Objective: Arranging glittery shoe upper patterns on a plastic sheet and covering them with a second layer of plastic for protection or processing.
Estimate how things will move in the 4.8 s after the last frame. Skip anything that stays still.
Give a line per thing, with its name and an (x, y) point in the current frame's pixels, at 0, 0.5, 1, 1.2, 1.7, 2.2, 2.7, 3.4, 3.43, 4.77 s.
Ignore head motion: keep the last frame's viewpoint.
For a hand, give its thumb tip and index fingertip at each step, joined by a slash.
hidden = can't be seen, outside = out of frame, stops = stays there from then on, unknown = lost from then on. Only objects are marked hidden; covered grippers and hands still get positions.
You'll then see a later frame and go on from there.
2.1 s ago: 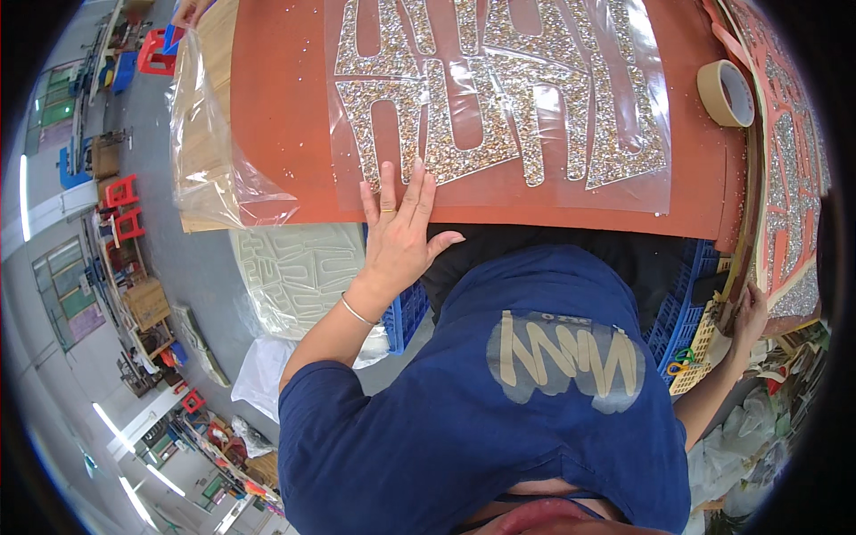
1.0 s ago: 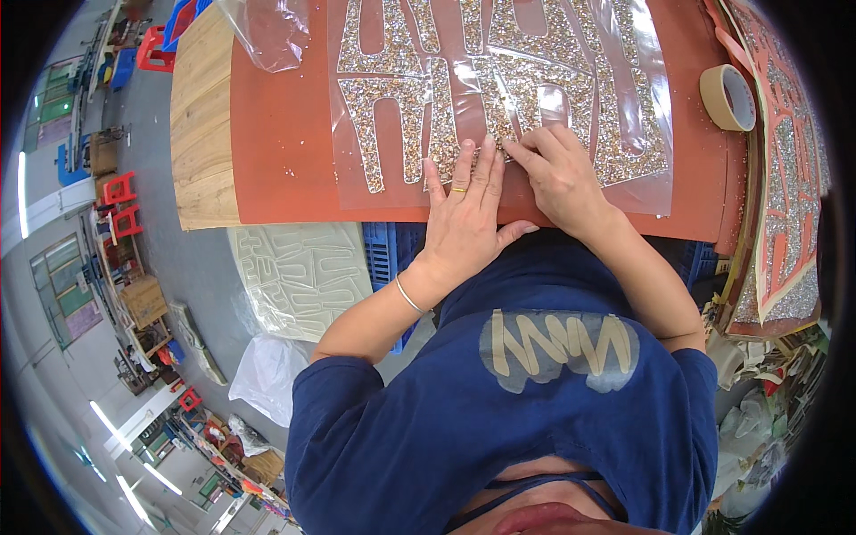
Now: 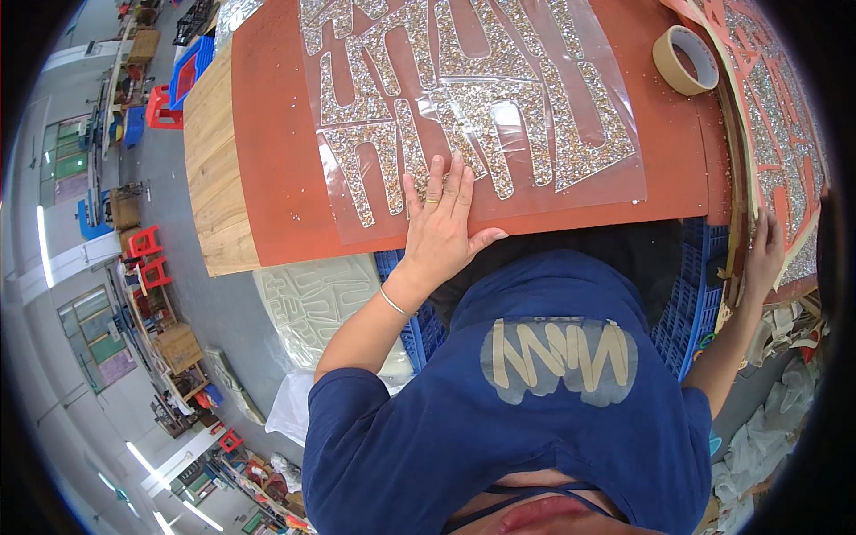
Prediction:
clear plastic cover film: hidden hidden hidden hidden hidden hidden outside outside outside (480, 80)
left hand: (503, 234)/(469, 166) (509, 239)/(468, 169) (517, 254)/(480, 184) (518, 255)/(488, 184) (513, 210)/(492, 173) (479, 173)/(455, 167) outside outside outside (394, 174)/(404, 185)
right hand: (762, 221)/(764, 217) (760, 239)/(760, 236) (763, 230)/(764, 229) (764, 218)/(764, 216) (712, 180)/(713, 171) (648, 133)/(645, 122) outside (658, 121)/(639, 78) (663, 126)/(643, 82) (684, 221)/(662, 195)

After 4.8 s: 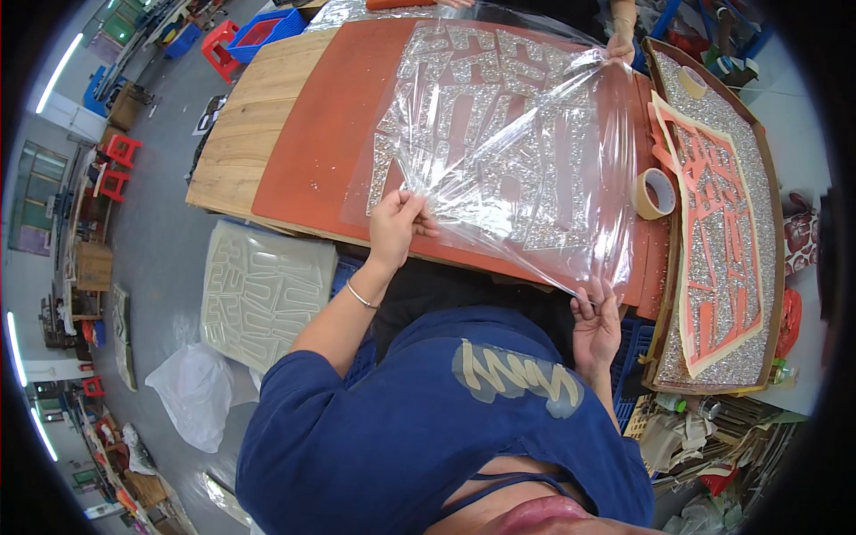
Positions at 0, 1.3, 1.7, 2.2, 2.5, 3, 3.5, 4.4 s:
clear plastic cover film: (515, 150) (485, 147) (495, 158) (485, 158) (475, 152) (493, 153) (487, 158) (497, 153)
left hand: (419, 188)/(419, 201) (371, 186)/(375, 193) (368, 216)/(379, 220) (364, 214)/(368, 217) (349, 219)/(361, 211) (341, 197)/(339, 206) (341, 215)/(338, 220) (444, 212)/(428, 175)
right hand: (615, 300)/(602, 280) (609, 287)/(594, 267) (623, 297)/(609, 278) (605, 283)/(598, 270) (606, 275)/(606, 259) (588, 274)/(592, 257) (590, 275)/(588, 262) (476, 223)/(496, 181)

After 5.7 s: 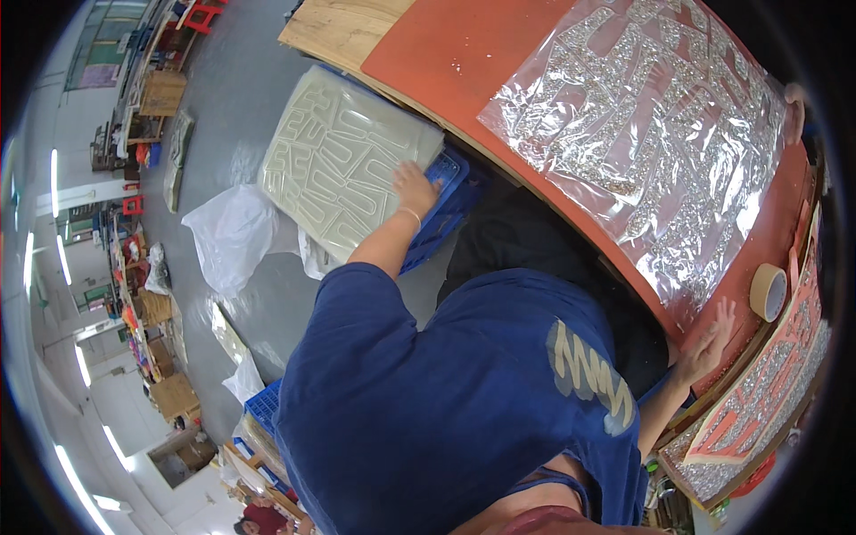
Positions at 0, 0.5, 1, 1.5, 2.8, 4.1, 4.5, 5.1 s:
clear sheet with shoe pattern outlines: (348, 163) (351, 153) (258, 100) (662, 81) (663, 109) stops
left hand: (438, 184)/(408, 159) (416, 169)/(404, 145) (247, 130)/(259, 126) (692, 236)/(698, 227) outside (557, 92)/(518, 53) (527, 92)/(487, 56) (627, 49)/(640, 26)
right hand: (717, 323)/(723, 301) (709, 323)/(716, 309) (706, 319)/(709, 308) (707, 322)/(708, 313) (697, 316)/(705, 306) (740, 156)/(739, 165) (640, 319)/(640, 321) (708, 194)/(716, 187)

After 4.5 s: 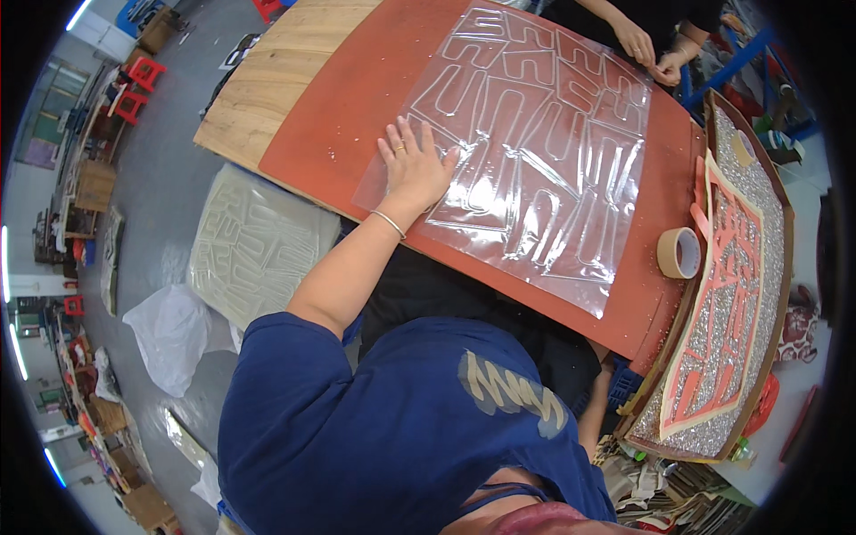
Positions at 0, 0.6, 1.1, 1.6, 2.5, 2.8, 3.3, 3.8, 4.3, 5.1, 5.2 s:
left hand: (443, 155)/(409, 126) (533, 100)/(546, 75) (536, 70)/(533, 58) (539, 80)/(538, 61) (563, 88)/(563, 64) (562, 94)/(569, 74) (561, 109)/(575, 81) (568, 94)/(583, 91) (578, 98)/(588, 99) (574, 95)/(572, 78) (580, 94)/(571, 72)
right hand: (591, 354)/(593, 356) (621, 218)/(632, 209) (647, 156)/(677, 150) (649, 155)/(661, 137) (658, 155)/(662, 147) (654, 153)/(663, 144) (641, 128)/(674, 129) (662, 131)/(671, 133) (665, 121)/(670, 121) (636, 76)/(653, 58) (645, 77)/(656, 58)

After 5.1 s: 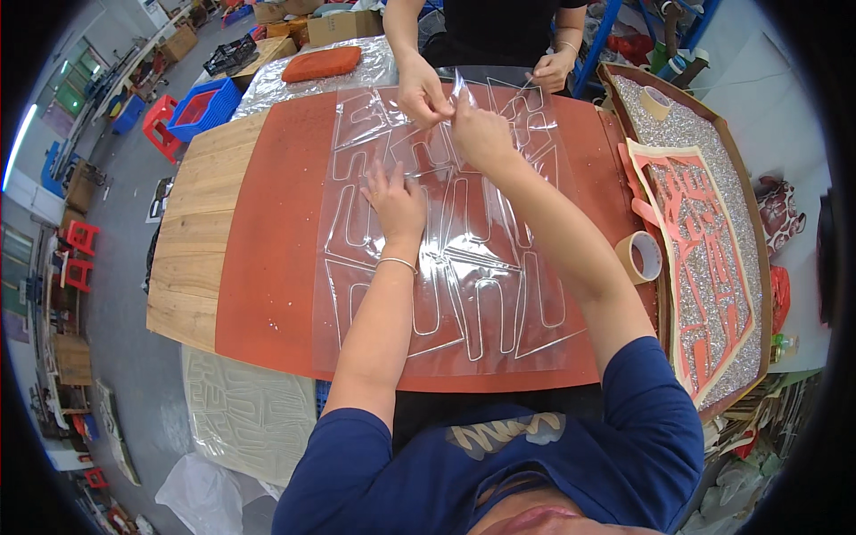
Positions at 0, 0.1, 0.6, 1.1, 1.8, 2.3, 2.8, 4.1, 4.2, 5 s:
clear plastic backing film: (448, 207) (451, 205) (446, 213) (446, 213) (452, 211) (452, 225) (459, 215) (449, 290) (447, 291) (418, 338)
left hand: (413, 179)/(403, 162) (418, 172)/(400, 155) (402, 118)/(396, 99) (407, 110)/(395, 95) (414, 106)/(421, 99) (397, 158)/(395, 157) (387, 89)/(384, 87) (325, 303)/(326, 288) (324, 313)/(325, 298) (266, 384)/(252, 372)
right hand: (459, 122)/(466, 91) (468, 116)/(469, 89) (463, 158)/(457, 131) (460, 203)/(445, 176) (451, 200)/(446, 173) (496, 235)/(488, 210) (495, 244)/(489, 218) (541, 359)/(531, 343) (541, 368)/(531, 353) (498, 495)/(474, 490)

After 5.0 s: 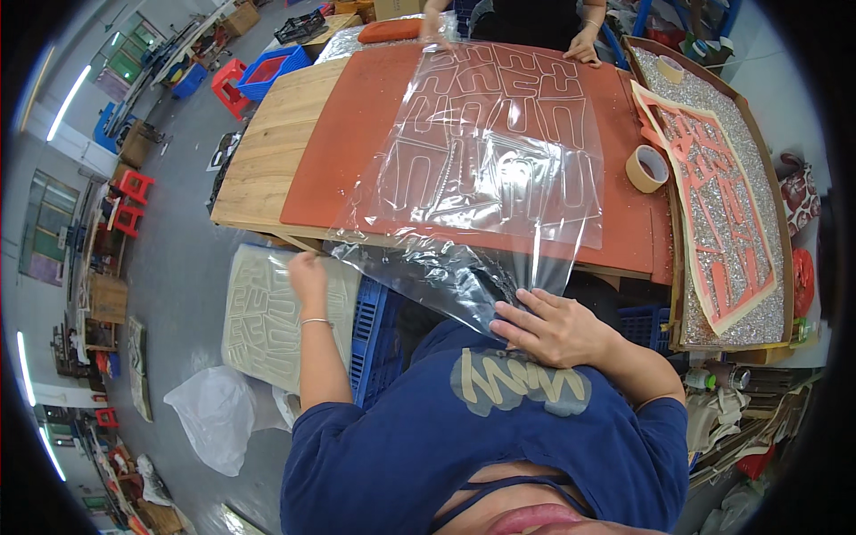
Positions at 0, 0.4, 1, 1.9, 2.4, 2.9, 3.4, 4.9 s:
clear plastic backing film: (461, 221) (469, 215) (439, 220) (357, 286) (286, 356) (158, 371) (250, 139) (296, 142)
left hand: (318, 262)/(307, 251) (479, 307)/(470, 246) (320, 315)/(318, 291) (172, 352)/(179, 331) (165, 439)/(169, 428) (55, 378)/(46, 366) (234, 11)/(222, 7) (324, 180)/(321, 181)
right hand: (520, 343)/(498, 319) (510, 290)/(500, 259) (544, 258)/(542, 230) (463, 346)/(469, 307) (330, 461)/(319, 448) (234, 343)/(255, 342) (322, 178)/(319, 212) (455, 216)/(435, 225)

